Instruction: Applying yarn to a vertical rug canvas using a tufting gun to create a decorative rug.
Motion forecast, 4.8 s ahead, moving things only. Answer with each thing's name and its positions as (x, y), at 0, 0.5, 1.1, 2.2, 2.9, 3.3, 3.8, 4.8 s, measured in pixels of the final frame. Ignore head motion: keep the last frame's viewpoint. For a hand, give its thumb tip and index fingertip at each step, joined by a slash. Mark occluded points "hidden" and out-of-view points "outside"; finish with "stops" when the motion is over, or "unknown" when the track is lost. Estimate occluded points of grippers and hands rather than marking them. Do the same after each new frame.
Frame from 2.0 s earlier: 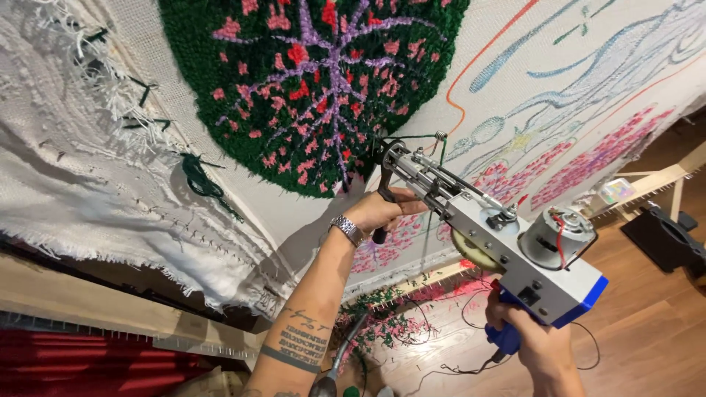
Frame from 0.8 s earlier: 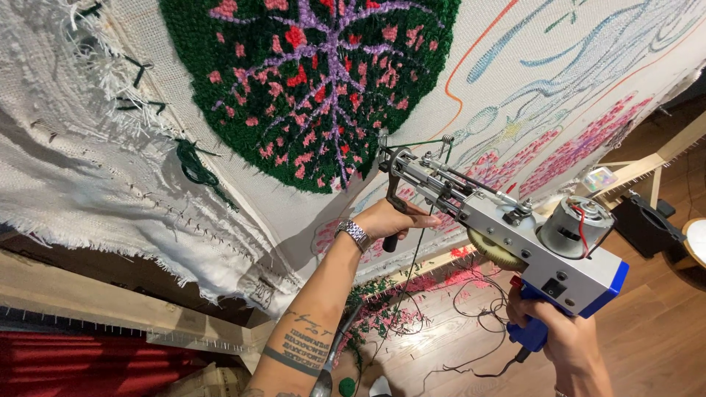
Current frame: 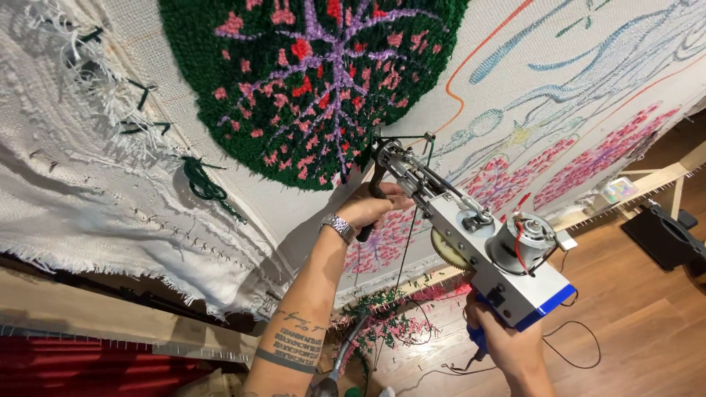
silver and blue tufting gun: (483, 245) (481, 243) (533, 263) (527, 260) (471, 246) (472, 249) (477, 252) (555, 278)
left hand: (409, 204)/(402, 195) (409, 201)/(404, 191) (432, 221)/(437, 217) (440, 236)/(433, 237) (398, 199)/(400, 193) (395, 199)/(395, 193) (401, 195)/(401, 191) (447, 230)/(458, 230)
right hand: (475, 306)/(478, 289) (476, 302)/(478, 289) (532, 328)/(526, 306) (526, 324)/(516, 297) (470, 311)/(476, 299) (469, 312)/(469, 300) (475, 313)/(477, 302) (560, 342)/(547, 319)

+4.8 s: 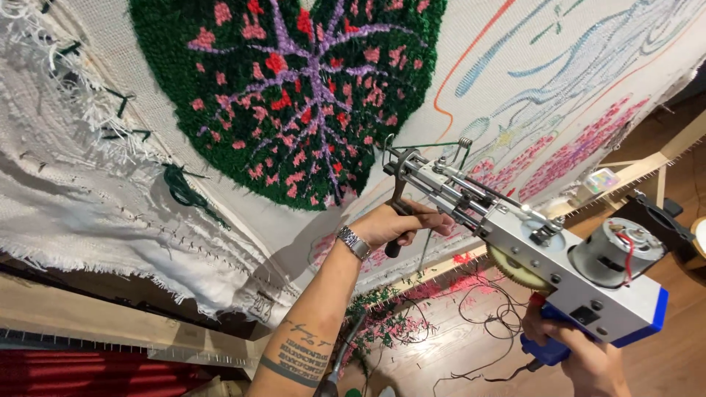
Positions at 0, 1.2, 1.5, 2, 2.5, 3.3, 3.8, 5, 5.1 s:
silver and blue tufting gun: (543, 262) (500, 237) (474, 232) (481, 232) (484, 235) (552, 257) (530, 252) (478, 230) (478, 230)
left hand: (436, 221)/(447, 221) (419, 206)/(420, 205) (402, 196)/(402, 194) (392, 196)/(402, 184) (397, 191)/(406, 183) (454, 230)/(446, 231) (445, 232)/(439, 235) (404, 193)/(403, 191) (403, 191)/(401, 189)
right hand: (551, 326)/(538, 304) (503, 298)/(501, 279) (474, 293)/(476, 278) (480, 293)/(480, 278) (482, 296)/(481, 277) (564, 324)/(555, 306) (541, 315)/(535, 294) (477, 292)/(478, 278) (478, 295)/(480, 282)

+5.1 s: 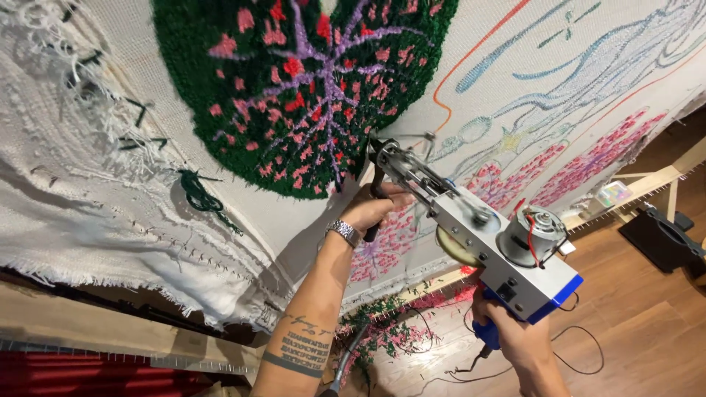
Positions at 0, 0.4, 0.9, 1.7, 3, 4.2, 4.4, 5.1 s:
silver and blue tufting gun: (485, 238) (491, 238) (509, 237) (548, 265) (489, 238) (516, 244) (538, 253) (592, 273)
left hand: (409, 197)/(407, 195) (400, 197)/(409, 187) (412, 199)/(418, 191) (453, 243)/(449, 244) (407, 199)/(409, 199) (415, 205)/(426, 198) (429, 219)/(441, 214) (397, 173)/(383, 158)
right hand: (485, 304)/(487, 291) (490, 304)/(491, 287) (507, 307)/(505, 283) (561, 335)/(553, 308) (489, 305)/(491, 290) (517, 311)/(514, 288) (551, 321)/(542, 295) (604, 349)/(583, 321)

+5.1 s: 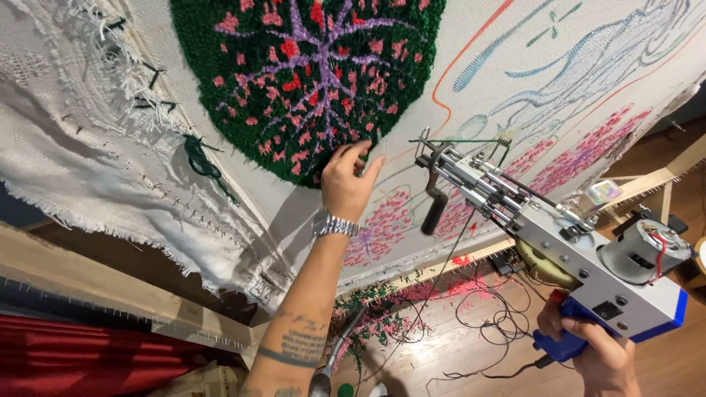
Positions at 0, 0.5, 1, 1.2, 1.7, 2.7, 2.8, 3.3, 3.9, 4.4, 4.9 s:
left hand: (381, 157)/(368, 143) (360, 150)/(358, 145) (368, 148)/(365, 143) (374, 168)/(372, 163) (365, 154)/(362, 149) (395, 204)/(386, 202) (397, 213)/(383, 209) (368, 147)/(364, 144) (374, 152)/(370, 146) (380, 182)/(366, 179) (371, 151)/(366, 146)

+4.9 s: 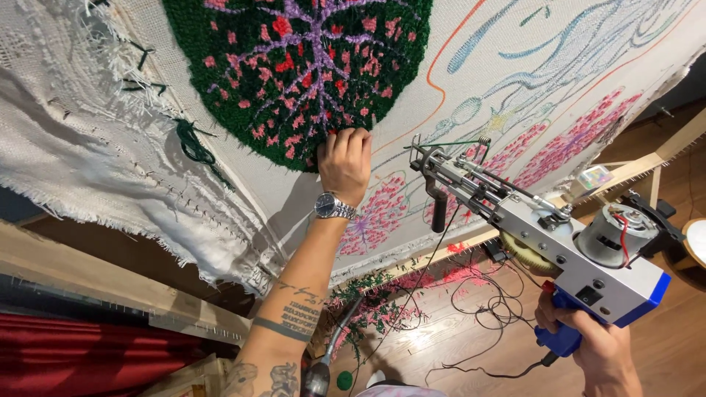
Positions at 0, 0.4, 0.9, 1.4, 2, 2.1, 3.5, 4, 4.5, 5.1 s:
left hand: (370, 139)/(365, 134) (377, 170)/(369, 160) (365, 197)/(371, 162) (377, 189)/(371, 188) (359, 155)/(358, 153) (360, 162)/(358, 158) (361, 171)/(356, 172) (360, 161)/(358, 160) (354, 151)/(352, 149) (364, 166)/(353, 167)

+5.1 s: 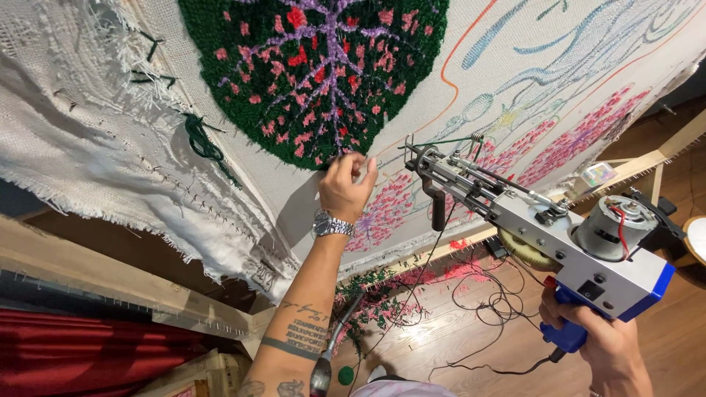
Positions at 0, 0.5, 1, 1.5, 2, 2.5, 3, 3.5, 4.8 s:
silver and blue tufting gun: (554, 236) (554, 240) (552, 241) (556, 243) (563, 248) (564, 251) (553, 240) (550, 237) (328, 207)
left hand: (373, 161)/(362, 161) (366, 158)/(364, 156) (386, 173)/(373, 162) (397, 206)/(383, 213) (376, 164)/(377, 159) (420, 210)/(412, 207) (449, 214)/(448, 214) (450, 219)/(447, 215) (278, 246)/(278, 251)
right hand: (565, 311)/(556, 282) (568, 315)/(560, 287) (567, 320)/(556, 290) (568, 319)/(561, 288) (578, 328)/(568, 294) (580, 329)/(564, 298) (573, 314)/(552, 288) (574, 312)/(551, 280) (529, 268)/(531, 270)

